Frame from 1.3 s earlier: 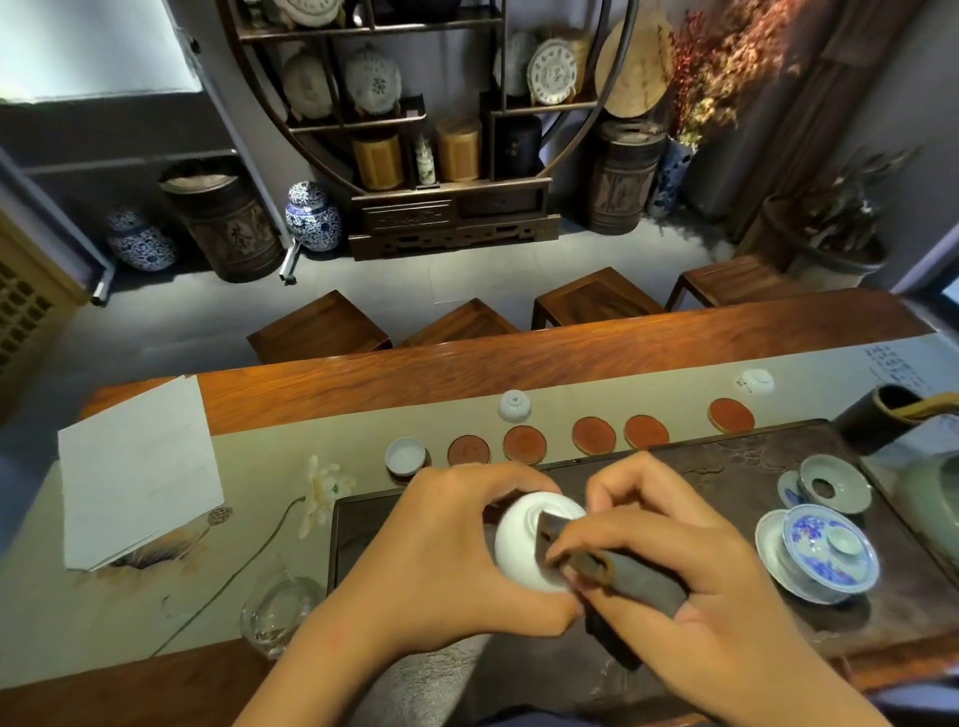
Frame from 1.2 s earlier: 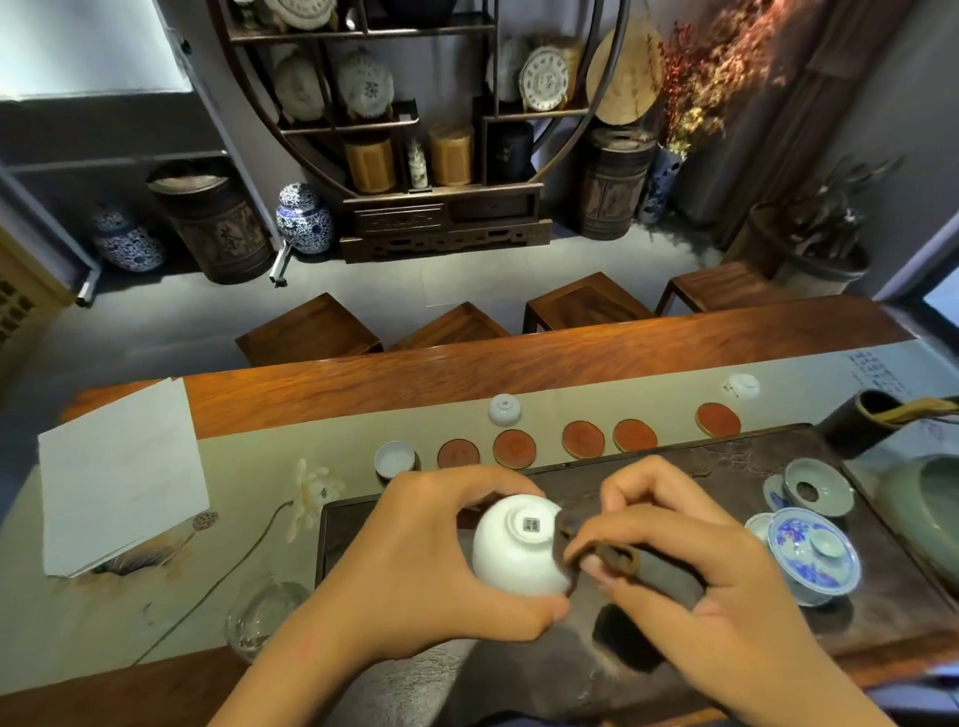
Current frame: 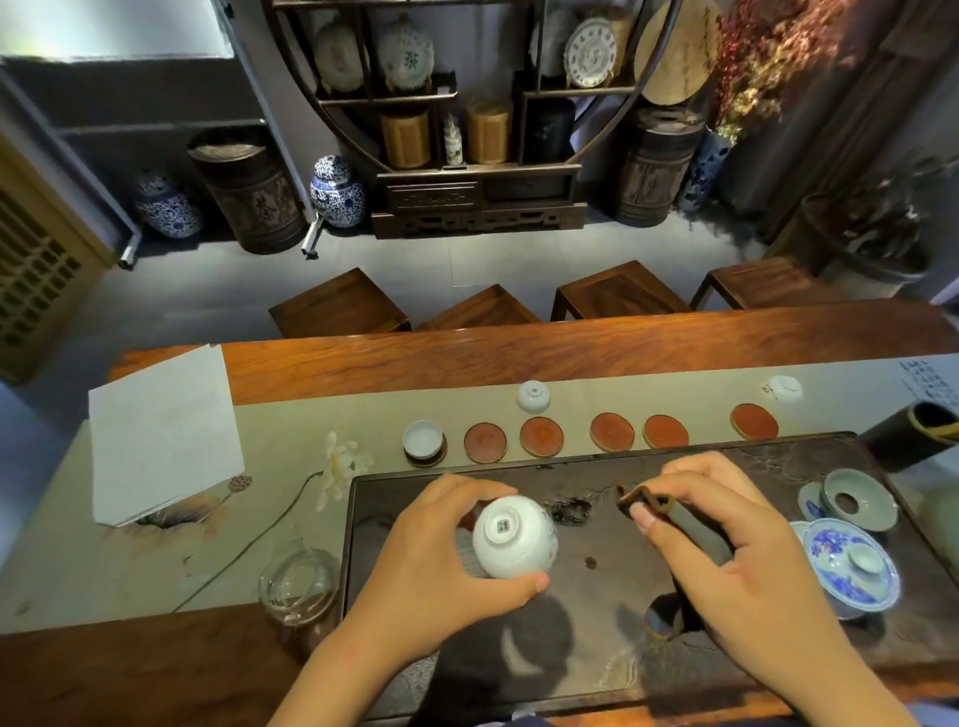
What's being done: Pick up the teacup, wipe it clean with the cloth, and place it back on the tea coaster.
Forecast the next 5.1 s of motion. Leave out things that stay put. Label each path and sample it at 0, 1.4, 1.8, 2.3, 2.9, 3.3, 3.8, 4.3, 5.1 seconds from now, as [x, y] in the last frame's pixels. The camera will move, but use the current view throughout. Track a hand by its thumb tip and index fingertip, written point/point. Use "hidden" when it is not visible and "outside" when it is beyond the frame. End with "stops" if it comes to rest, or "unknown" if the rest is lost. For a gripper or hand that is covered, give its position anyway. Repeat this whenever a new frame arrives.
small white teacup: [514, 538] [484, 444] [490, 428] stops
dark brown tea cloth: [686, 532] [637, 460] [683, 418] [679, 421] [737, 464] [760, 538] [826, 637] outside [952, 509]
left hand: [546, 591]/[526, 503] [505, 468]/[477, 427] [510, 447]/[479, 420] [509, 453]/[474, 418] [714, 514]/[702, 489] [745, 582]/[762, 558] [831, 692]/[839, 670] [719, 571]/[696, 533] [725, 581]/[680, 531]
right hand: [642, 517]/[628, 521] [598, 450]/[593, 450] [644, 420]/[647, 411] [643, 424]/[638, 415] [698, 452]/[695, 443] [740, 553]/[748, 502] [809, 612]/[809, 592] [941, 547]/[958, 551] [954, 481]/[926, 498]

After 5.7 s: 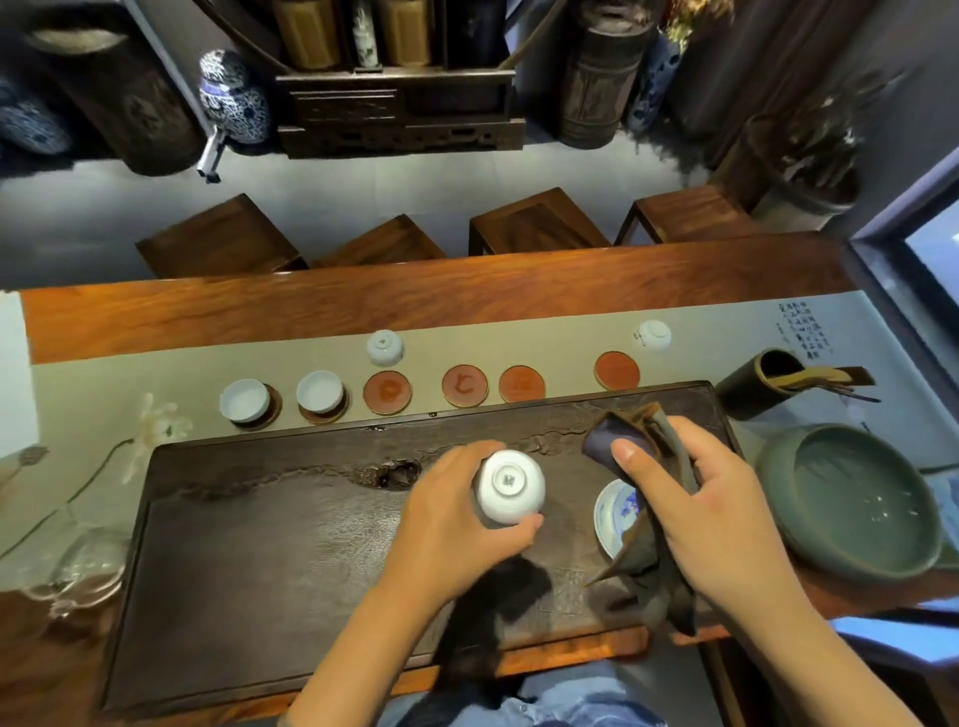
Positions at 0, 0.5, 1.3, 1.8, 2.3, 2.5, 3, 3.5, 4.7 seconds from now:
small white teacup: [509, 486] [471, 530] [483, 521] [473, 510] [485, 523] [497, 521] [499, 509] [505, 513] [532, 546]
dark brown tea cloth: [647, 495] [546, 537] [561, 546] [550, 562] [577, 559] [593, 544] [584, 525] [633, 541] [614, 535]
left hand: [539, 522]/[510, 451] [496, 595]/[479, 484] [528, 596]/[502, 503] [536, 589]/[514, 495] [543, 601]/[517, 491] [551, 591]/[519, 488] [547, 578]/[517, 474] [539, 579]/[514, 455] [563, 595]/[555, 495]
right hand: [618, 442]/[614, 445] [505, 531]/[474, 469] [521, 555]/[491, 505] [511, 537]/[497, 513] [498, 589]/[499, 521] [522, 543]/[506, 515] [525, 521]/[509, 482] [561, 482]/[564, 471] [553, 524]/[526, 499]

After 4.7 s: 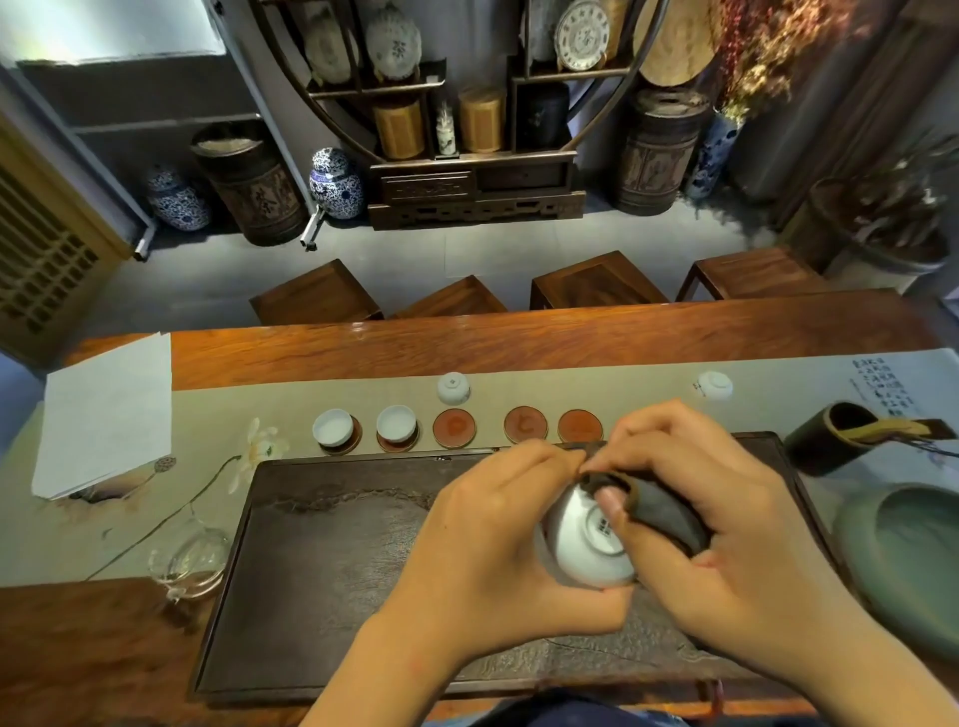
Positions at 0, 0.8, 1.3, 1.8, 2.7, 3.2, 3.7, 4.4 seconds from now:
small white teacup: [589, 540] [575, 542] [545, 520] [571, 525] [536, 512] [552, 535] [553, 533] [515, 499]
dark brown tea cloth: [659, 513] [649, 530] [616, 528] [656, 510] [673, 535] [628, 549] [624, 519] [695, 496]
left hand: [617, 572]/[609, 486] [620, 597]/[585, 521] [598, 564]/[535, 518] [607, 577]/[590, 492] [581, 566]/[550, 488] [597, 581]/[574, 512] [592, 579]/[566, 508] [552, 547]/[530, 464]
right hand: [607, 505]/[585, 478] [602, 523]/[583, 513] [564, 513]/[551, 492] [604, 486]/[593, 474] [616, 529]/[606, 517] [579, 547]/[569, 534] [575, 521]/[570, 514] [642, 480]/[638, 475]

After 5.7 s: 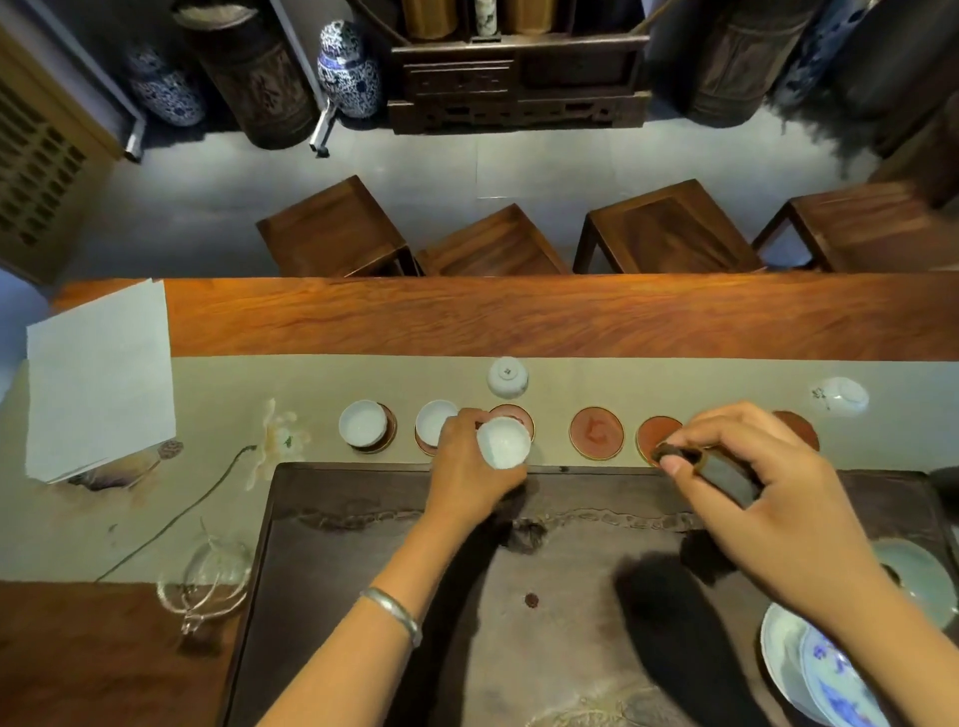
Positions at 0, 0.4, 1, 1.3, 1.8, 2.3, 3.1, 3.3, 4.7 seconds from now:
small white teacup: [503, 442] [508, 415] [516, 422] stops
small white teacup: [506, 376] [506, 376] [506, 376] [511, 371] [513, 362] [594, 415] outside outside outside
dark brown tea cloth: [722, 478] [704, 442] [715, 442] [720, 437] [727, 427] [800, 458] outside outside hidden
left hand: [526, 464]/[492, 421] [529, 438]/[496, 403] [534, 391]/[480, 360] [539, 381]/[489, 362] [533, 376]/[498, 354] [635, 448]/[595, 384] outside outside outside/[803, 674]
right hand: [667, 469]/[664, 458] [660, 441]/[656, 428] [668, 438]/[666, 427] [674, 437]/[672, 426] [677, 417]/[679, 412] [750, 443]/[748, 407] outside outside outside

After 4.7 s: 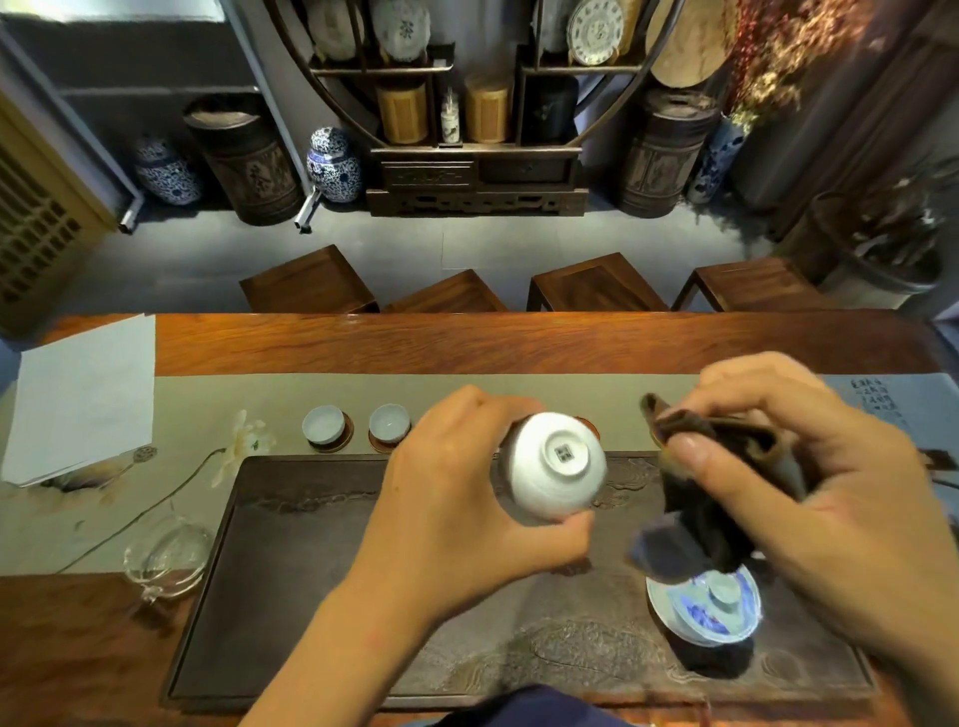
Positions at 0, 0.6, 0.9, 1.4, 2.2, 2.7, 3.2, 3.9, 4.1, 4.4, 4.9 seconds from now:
small white teacup: [554, 466] [565, 506] [582, 486] [574, 519] [557, 493] [560, 496] [558, 496] [595, 522] [533, 457] [567, 485] [536, 465]
dark brown tea cloth: [716, 483] [657, 536] [700, 510] [704, 521] [688, 547] [660, 557] [672, 533] [675, 511] [662, 541] [658, 499] [686, 509]
left hand: [583, 515]/[548, 426] [609, 545]/[566, 468] [620, 529]/[574, 446] [614, 565]/[572, 481] [600, 535]/[555, 453] [598, 531]/[546, 434] [610, 532]/[569, 445] [620, 565]/[597, 466] [568, 496]/[536, 411] [618, 526]/[593, 437] [569, 511]/[537, 423]
right hand: [664, 455]/[669, 434] [603, 537]/[588, 522] [641, 474]/[639, 457] [650, 515]/[637, 499] [630, 486]/[640, 483] [644, 480]/[628, 461] [614, 498]/[607, 477] [621, 483]/[605, 467] [601, 524]/[595, 512] [606, 489]/[588, 464] [628, 484]/[618, 466]

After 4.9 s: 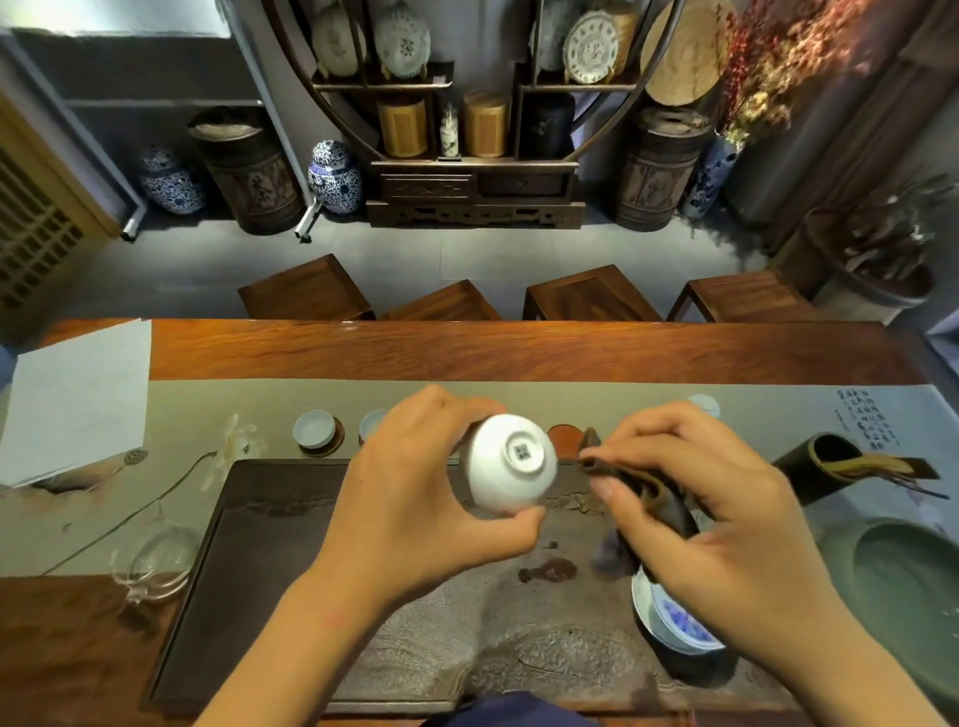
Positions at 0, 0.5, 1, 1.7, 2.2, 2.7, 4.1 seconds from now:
small white teacup: [509, 463] [518, 500] [468, 464] [475, 515] [494, 512] [533, 429] [519, 424]
dark brown tea cloth: [650, 505] [585, 526] [647, 530] [633, 594] [641, 560] [698, 459] [682, 421]
left hand: [539, 508]/[512, 423] [569, 541]/[543, 460] [494, 507]/[465, 431] [495, 569]/[480, 482] [520, 555]/[486, 482] [558, 447]/[526, 409] [545, 439]/[513, 395]
right hand: [596, 481]/[586, 463] [549, 516]/[539, 490] [601, 523]/[591, 507] [593, 568]/[589, 546] [601, 536]/[594, 517] [663, 453]/[657, 438] [653, 416]/[648, 401]

